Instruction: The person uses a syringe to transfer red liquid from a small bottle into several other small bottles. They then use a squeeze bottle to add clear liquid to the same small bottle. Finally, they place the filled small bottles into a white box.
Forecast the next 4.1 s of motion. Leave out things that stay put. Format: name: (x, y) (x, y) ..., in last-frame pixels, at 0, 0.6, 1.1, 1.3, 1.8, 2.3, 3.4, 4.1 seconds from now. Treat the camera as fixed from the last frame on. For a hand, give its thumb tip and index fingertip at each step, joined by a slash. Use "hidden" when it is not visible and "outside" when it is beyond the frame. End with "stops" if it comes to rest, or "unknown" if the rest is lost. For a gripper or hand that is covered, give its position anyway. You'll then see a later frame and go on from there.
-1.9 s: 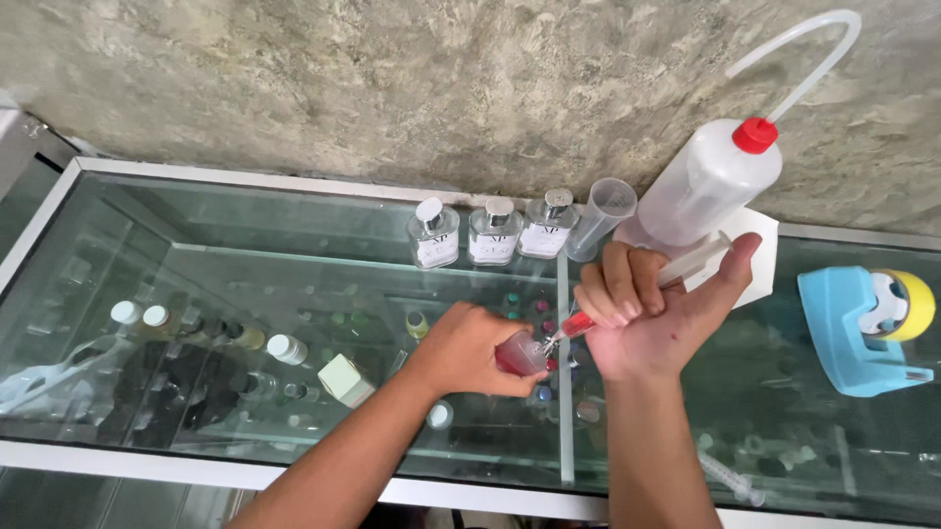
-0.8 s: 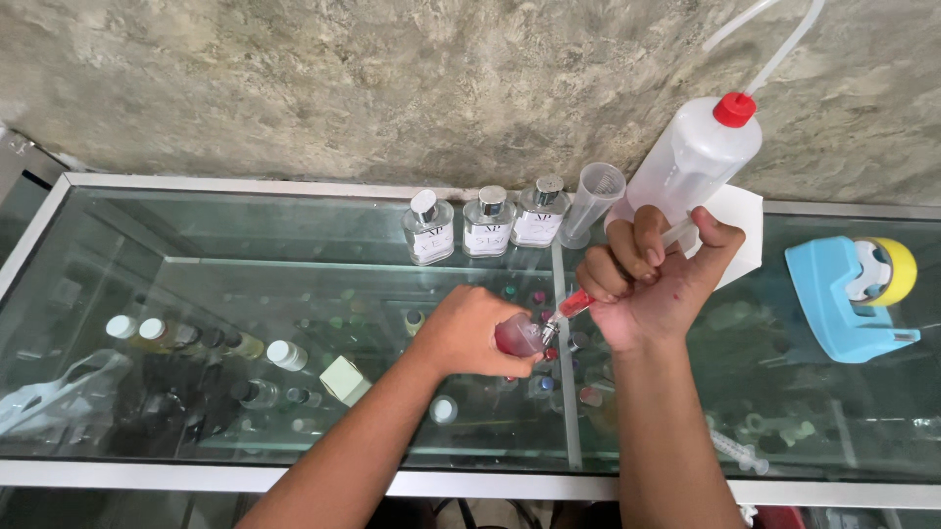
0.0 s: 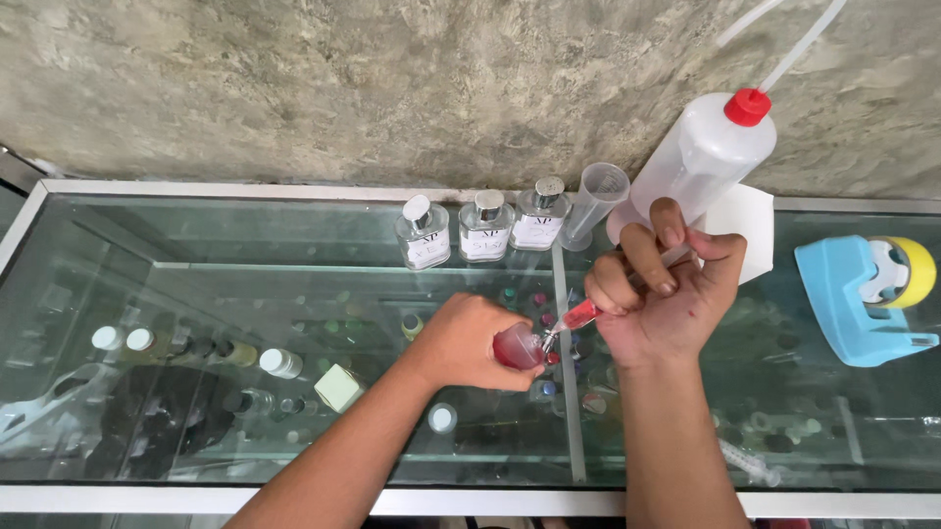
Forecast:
clear plastic syringe with needle: (625, 285) (619, 289) (617, 290) (615, 288) (562, 264) (574, 264) (603, 280) (604, 279)
right hand: (693, 241)/(672, 253) (671, 247)/(679, 227) (657, 231)/(682, 225) (653, 250)/(673, 216) (590, 233)/(562, 212) (614, 221)/(585, 228) (674, 235)/(599, 247) (669, 230)/(646, 236)

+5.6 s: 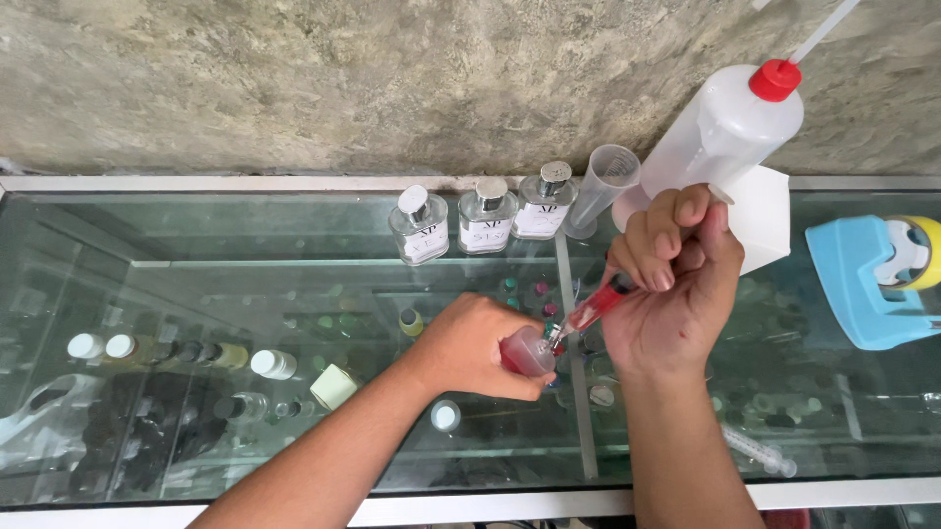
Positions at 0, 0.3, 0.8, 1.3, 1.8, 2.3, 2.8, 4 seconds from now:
clear plastic syringe with needle: (632, 273) (642, 279) (657, 282) (650, 266) (669, 273) (671, 275) (661, 278) (655, 283)
left hand: (544, 380)/(508, 361) (543, 382)/(514, 365) (543, 379)/(515, 364) (542, 377)/(509, 359) (533, 376)/(515, 358) stops
right hand: (713, 205)/(686, 225) (737, 206)/(698, 227) (766, 205)/(720, 230) (784, 215)/(689, 227) (828, 216)/(723, 296) (819, 218)/(728, 283) (786, 230)/(725, 283) (735, 243)/(747, 220)

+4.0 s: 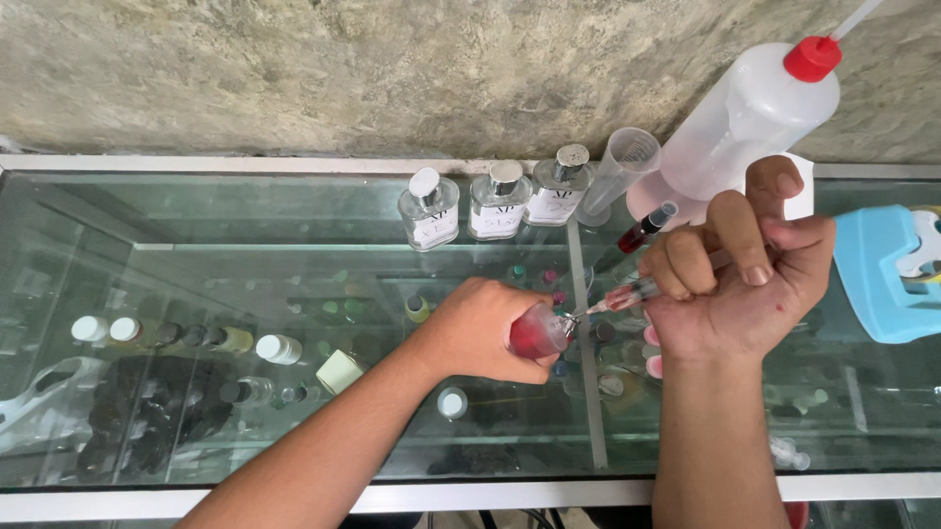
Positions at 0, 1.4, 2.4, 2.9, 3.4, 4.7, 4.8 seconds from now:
clear plastic syringe with needle: (684, 272) (620, 242) (642, 234) (633, 240) (640, 259) (649, 254) (649, 252)
small frosted red perfume bottle: (537, 334) (540, 315) (553, 328) stops
left hand: (540, 362)/(529, 343) (564, 351)/(536, 315) (568, 370)/(550, 334) (567, 368)/(556, 334) (565, 363)/(539, 336) (565, 357)/(550, 321) (566, 359)/(553, 313)
right hand: (771, 230)/(789, 206) (676, 184)/(631, 193) (708, 182)/(643, 179) (684, 191)/(630, 177) (691, 208)/(663, 228) (697, 196)/(687, 190) (701, 190)/(676, 175)

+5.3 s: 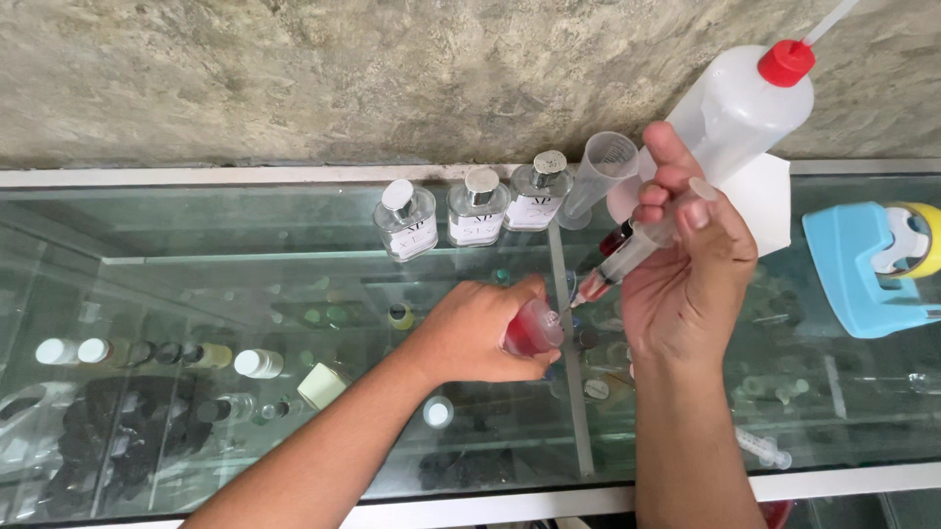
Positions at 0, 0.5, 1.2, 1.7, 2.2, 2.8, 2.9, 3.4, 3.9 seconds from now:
clear plastic syringe with needle: (637, 247) (625, 254) (664, 270) (680, 276) (679, 269) (703, 277) (708, 278) (703, 280) (693, 282)
right hand: (685, 200)/(662, 182) (684, 197)/(659, 204) (790, 219)/(725, 221) (837, 230)/(762, 220) (839, 232)/(752, 224) (883, 235)/(753, 290) (871, 243)/(761, 288) (848, 241)/(778, 280) (811, 248)/(790, 231)

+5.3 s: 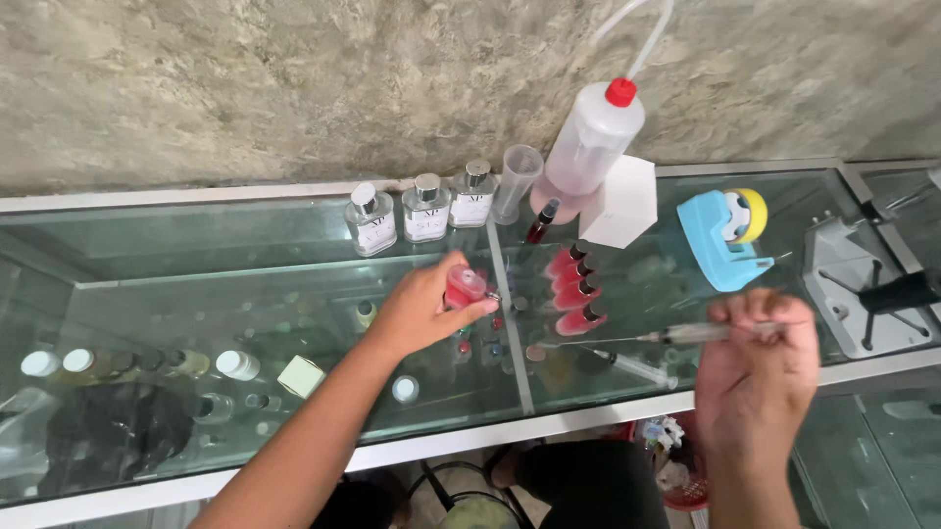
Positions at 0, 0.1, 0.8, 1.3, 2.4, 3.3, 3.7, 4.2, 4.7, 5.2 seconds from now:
clear plastic syringe with needle: (706, 332) (689, 370) (669, 415) (667, 384) stops
small frosted red perfume bottle: (465, 288) (463, 296) (434, 343) (439, 334) (437, 336) (466, 347) (478, 318) (484, 295) stops
squeeze bottle with red cap: (591, 145) (591, 145) (591, 145) (591, 145) (668, 99) (633, 338) (624, 316) (623, 310) stops
left hand: (494, 307)/(465, 288) (494, 314)/(462, 300) (464, 356)/(438, 350) (451, 344)/(436, 336) (451, 347)/(444, 334) (484, 365)/(489, 339) (495, 334)/(499, 313) (501, 308)/(500, 294) stops
right hand: (734, 329)/(761, 318) (719, 358)/(736, 351) (659, 426)/(657, 412) (661, 410)/(659, 389) (677, 95)/(720, 36) (591, 385)/(643, 282) (601, 361)/(628, 260) (599, 341)/(630, 253) (594, 355)/(624, 263) (591, 354)/(622, 265)

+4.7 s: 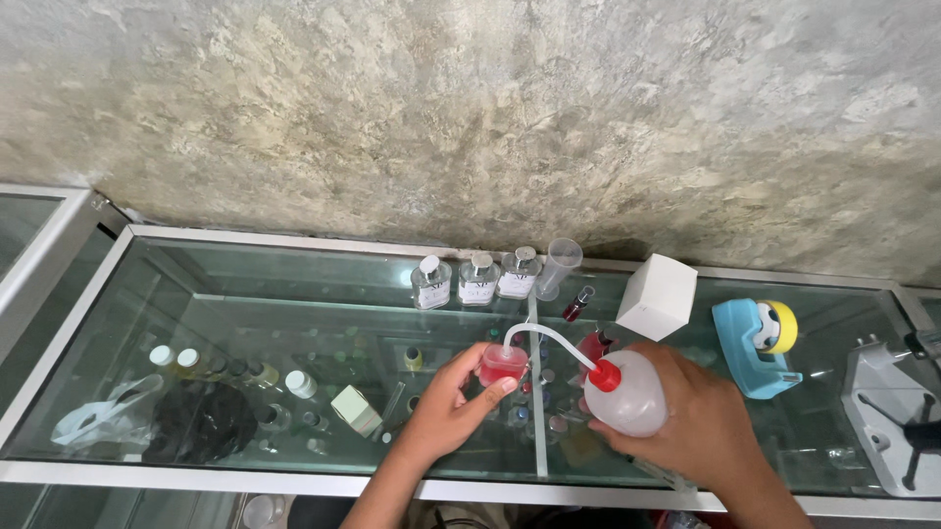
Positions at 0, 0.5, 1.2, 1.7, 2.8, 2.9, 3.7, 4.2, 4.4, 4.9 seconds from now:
squeeze bottle with red cap: (628, 394) (626, 392) (633, 393) (637, 393) (642, 394) (643, 394) (645, 391) (650, 392) (650, 395) (643, 426)
right hand: (595, 430)/(629, 353) (593, 428)/(627, 355) (599, 428)/(644, 354) (602, 426)/(654, 362) (609, 430)/(660, 367) (608, 431)/(658, 367) (607, 430)/(658, 366) (610, 430)/(662, 367) (609, 433)/(660, 370) (594, 447)/(646, 387)

